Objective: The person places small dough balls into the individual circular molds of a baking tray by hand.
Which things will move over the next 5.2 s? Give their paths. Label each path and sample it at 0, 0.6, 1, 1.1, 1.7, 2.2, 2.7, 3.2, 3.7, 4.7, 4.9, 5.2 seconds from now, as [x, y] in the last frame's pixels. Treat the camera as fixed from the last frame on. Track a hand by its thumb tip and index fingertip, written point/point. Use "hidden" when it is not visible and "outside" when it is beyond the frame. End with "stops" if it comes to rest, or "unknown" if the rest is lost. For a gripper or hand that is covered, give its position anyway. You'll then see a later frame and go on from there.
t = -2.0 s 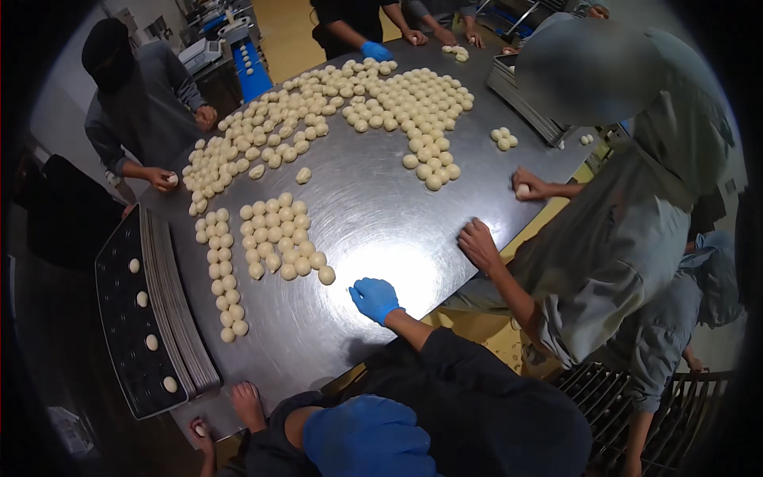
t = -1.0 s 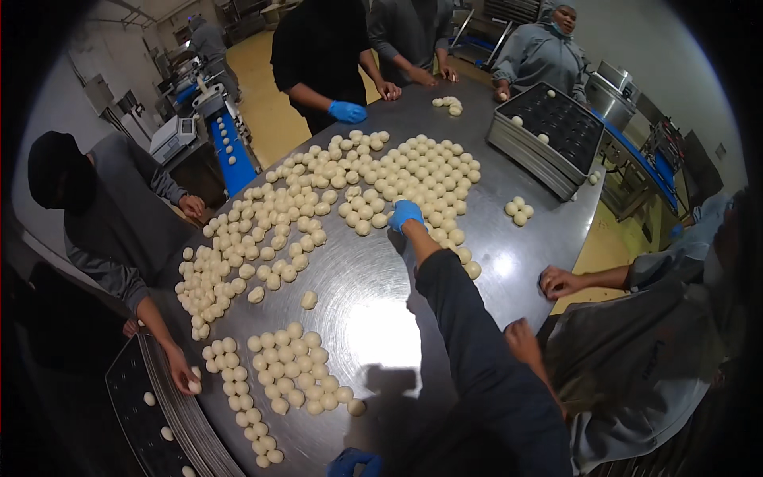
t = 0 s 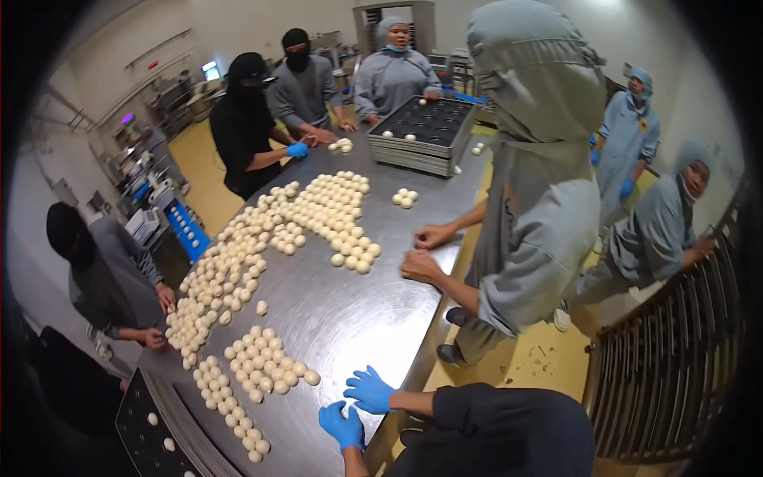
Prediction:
small white dough ball: [346, 411] [330, 423] [339, 429] [362, 420] [333, 419] [338, 422] [339, 423] [336, 423] [336, 422] [338, 423] hidden hidden
left hand: [339, 413]/[333, 408] [343, 416]/[338, 418] [349, 419]/[345, 420] [358, 409]/[354, 411] [341, 410]/[336, 413] [340, 414]/[339, 417] [341, 414]/[340, 418] [340, 415]/[340, 418] [339, 415]/[339, 418] [345, 417]/[338, 416] [346, 404]/[340, 404] [351, 415]/[348, 417]
right hand: [353, 396]/[349, 390] [362, 372]/[364, 370] [370, 376]/[376, 377] [364, 385]/[369, 386] [360, 378]/[360, 377] [497, 464]/[482, 460] [518, 466]/outside [523, 456]/[504, 468] [542, 470]/[536, 469] [368, 380]/[364, 372] [346, 385]/[349, 373] [360, 388]/[367, 385]

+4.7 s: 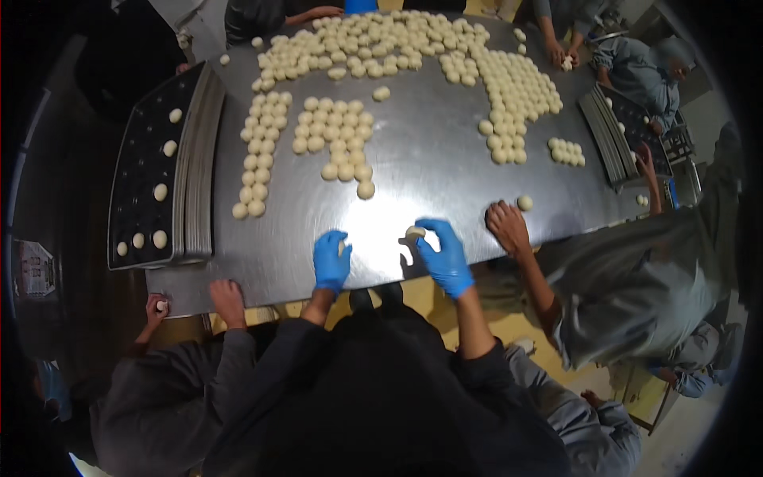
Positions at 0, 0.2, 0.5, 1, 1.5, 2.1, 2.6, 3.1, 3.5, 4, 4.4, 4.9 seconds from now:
small white dough ball: [341, 248] hidden hidden hidden hidden [324, 249] [326, 249] [328, 249] [330, 249] [343, 241] [353, 235] [326, 257]
left hand: [351, 249]/[347, 243] [364, 240]/[359, 235] [358, 252]/[354, 252] [357, 230]/[350, 227] [350, 248]/[344, 249] [344, 247]/[339, 249] [361, 244]/[352, 243] [344, 244]/[340, 240] [350, 250]/[346, 250] [360, 250]/[356, 248] [360, 238]/[355, 236] [345, 254]/[341, 254]
right hand: [417, 251]/[421, 241] [383, 227]/[396, 221] [389, 240]/[397, 244] [385, 216]/[393, 218] [390, 232]/[394, 234] [388, 228]/[394, 230] [366, 236]/[370, 237] [385, 220]/[389, 215] [396, 230]/[400, 232] [376, 232]/[379, 235] [376, 221]/[381, 223] [393, 229]/[400, 231]

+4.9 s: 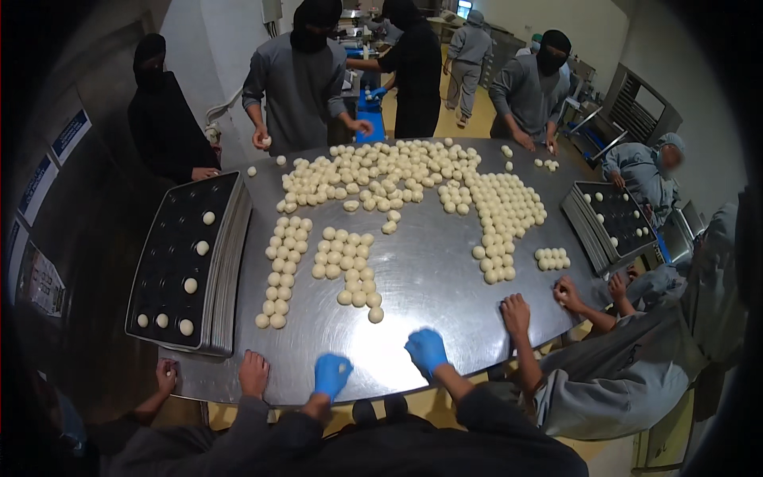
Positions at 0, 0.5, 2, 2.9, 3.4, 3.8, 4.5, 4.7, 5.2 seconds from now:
small white dough ball: [341, 367] hidden hidden hidden hidden hidden [361, 369] [253, 266] [172, 264]
small white dough ball: hidden hidden hidden [409, 344] [356, 316] [228, 174] [223, 186] stops
left hand: [359, 366]/[355, 366] [374, 367]/[369, 364] [365, 351]/[360, 351] [357, 372]/[347, 354] [354, 368]/[354, 365] [357, 377]/[355, 370] [353, 358]/[354, 362] [259, 268]/[255, 263] [172, 266]/[169, 258]
right hand: [404, 345]/[410, 347] [389, 348]/[393, 349] [383, 342]/[386, 340] [403, 349]/[407, 346] [347, 320]/[348, 312] [226, 177]/[226, 170] [251, 162]/[252, 157] [336, 219]/[336, 219] [347, 339]/[346, 340]

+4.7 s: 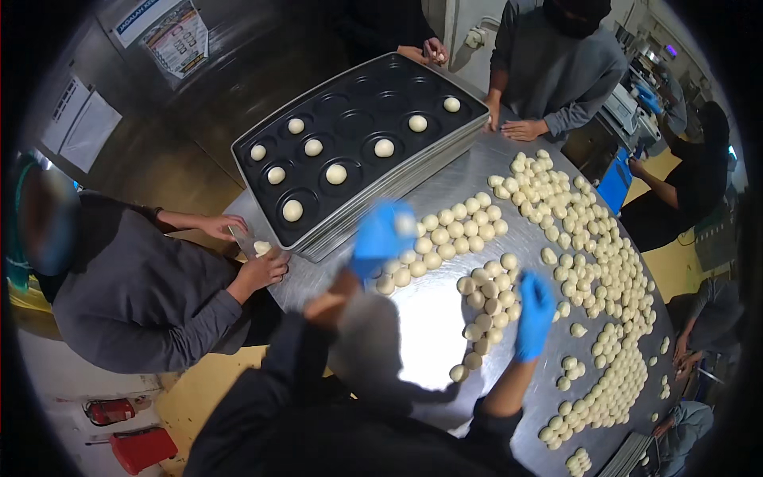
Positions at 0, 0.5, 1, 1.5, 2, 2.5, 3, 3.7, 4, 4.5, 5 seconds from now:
small white dough ball: [405, 224] [324, 123] [340, 123] stops
small white dough ball: hidden [567, 359] [567, 359] [567, 359] [567, 359] [567, 359] [567, 359] [567, 359] [559, 350] [452, 385] [402, 376]
small white dough ball: hidden [562, 379] [562, 379] [562, 379] [562, 379] [562, 379] [562, 379] hidden hidden hidden [476, 416]
small white dough ball: hidden [571, 369] [571, 369] [571, 369] [571, 369] [571, 369] [571, 369] hidden hidden hidden [465, 417]
small white dough ball: hidden [578, 364] [578, 364] [578, 364] [578, 364] [578, 364] [578, 364] [577, 364] [555, 373] [508, 389] [449, 403]
left hand: [410, 234]/[410, 224] [325, 126]/[328, 115] [435, 294]/[453, 281] [365, 379]/[389, 345] [361, 381]/[380, 348] [371, 385]/[384, 345] [383, 390]/[393, 352] [377, 389]/[388, 348] [374, 390]/[381, 352] [458, 389]/[462, 383] [401, 386]/[414, 371]
right hand: [525, 280]/[523, 274] [411, 370]/[410, 366] [441, 408]/[437, 410] [489, 378]/[497, 380] [551, 365]/[572, 367] [495, 380]/[504, 376] [443, 398]/[462, 394] [575, 360]/[582, 361] [552, 353]/[566, 350] [449, 394]/[464, 384] [477, 423]/[497, 414]

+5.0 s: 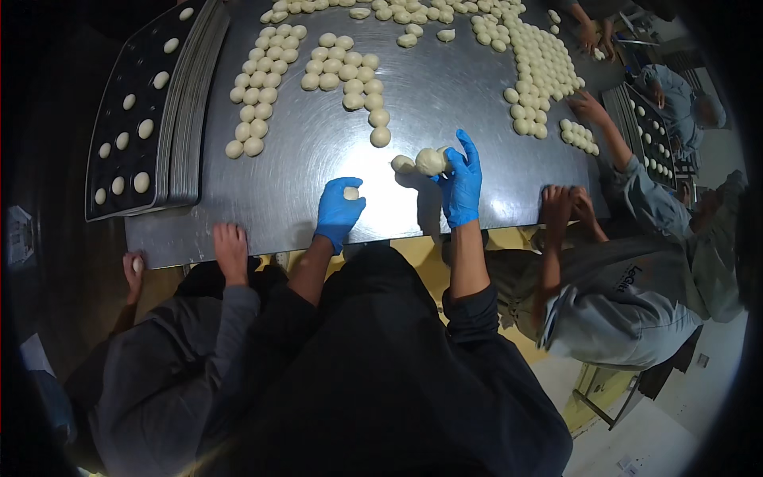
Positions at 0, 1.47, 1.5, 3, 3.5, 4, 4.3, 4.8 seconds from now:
small white dough ball: [351, 193] hidden hidden hidden [340, 214] [370, 201] [359, 212] [343, 230]
small white dough ball: [444, 159] [415, 175] [420, 183] hidden [428, 205] hidden hidden hidden
small white dough ball: [429, 161] [341, 165] stops
left hand: [360, 201]/[356, 180] [350, 179]/[324, 167] [345, 185]/[321, 174] [375, 218]/[371, 216] [353, 220]/[350, 225] [375, 202]/[372, 205] [379, 207]/[372, 207] [358, 221]/[356, 223]
right hand: [444, 154]/[454, 137] [404, 175]/[412, 168] [408, 186]/[414, 179] [396, 209]/[401, 213] [409, 213]/[416, 216] [398, 191]/[404, 196] [399, 196]/[405, 199] [416, 212]/[423, 217]

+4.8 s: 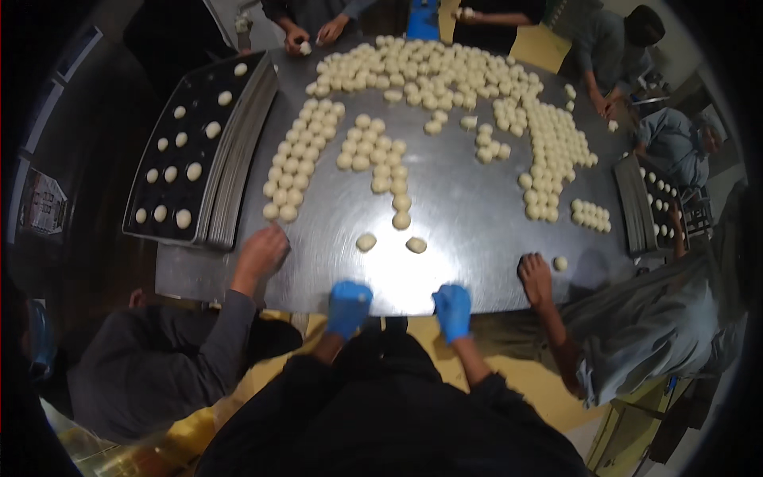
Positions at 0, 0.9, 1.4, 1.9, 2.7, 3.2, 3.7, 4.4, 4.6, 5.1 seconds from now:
small white dough ball: [361, 298] [368, 301] [372, 303] [367, 301] [360, 297] [364, 291] [368, 284] [368, 289] [367, 275] [313, 212]
small white dough ball: hidden hidden hidden hidden hidden hidden [428, 287] [386, 279] [374, 277] [318, 204]
small white dough ball: [366, 242] [366, 242] [366, 242] [366, 242] [366, 242] [366, 242] [366, 242] [326, 249] [320, 270] [328, 273]
left hand: [376, 292]/[375, 293] [380, 282]/[373, 282] [377, 294]/[375, 294] [381, 279]/[377, 278] [378, 290]/[373, 293] [398, 277]/[393, 275] [363, 265]/[357, 258] [332, 250]/[334, 244] [328, 267]/[330, 261] [331, 270]/[333, 263]
right hand: [429, 290]/[435, 295] [424, 273]/[428, 278] [408, 288]/[411, 290] [420, 269]/[425, 271] [424, 285]/[428, 291] [410, 270]/[413, 274] [430, 291]/[429, 278] [370, 296]/[361, 285] [364, 280]/[364, 268] [308, 220]/[325, 194]

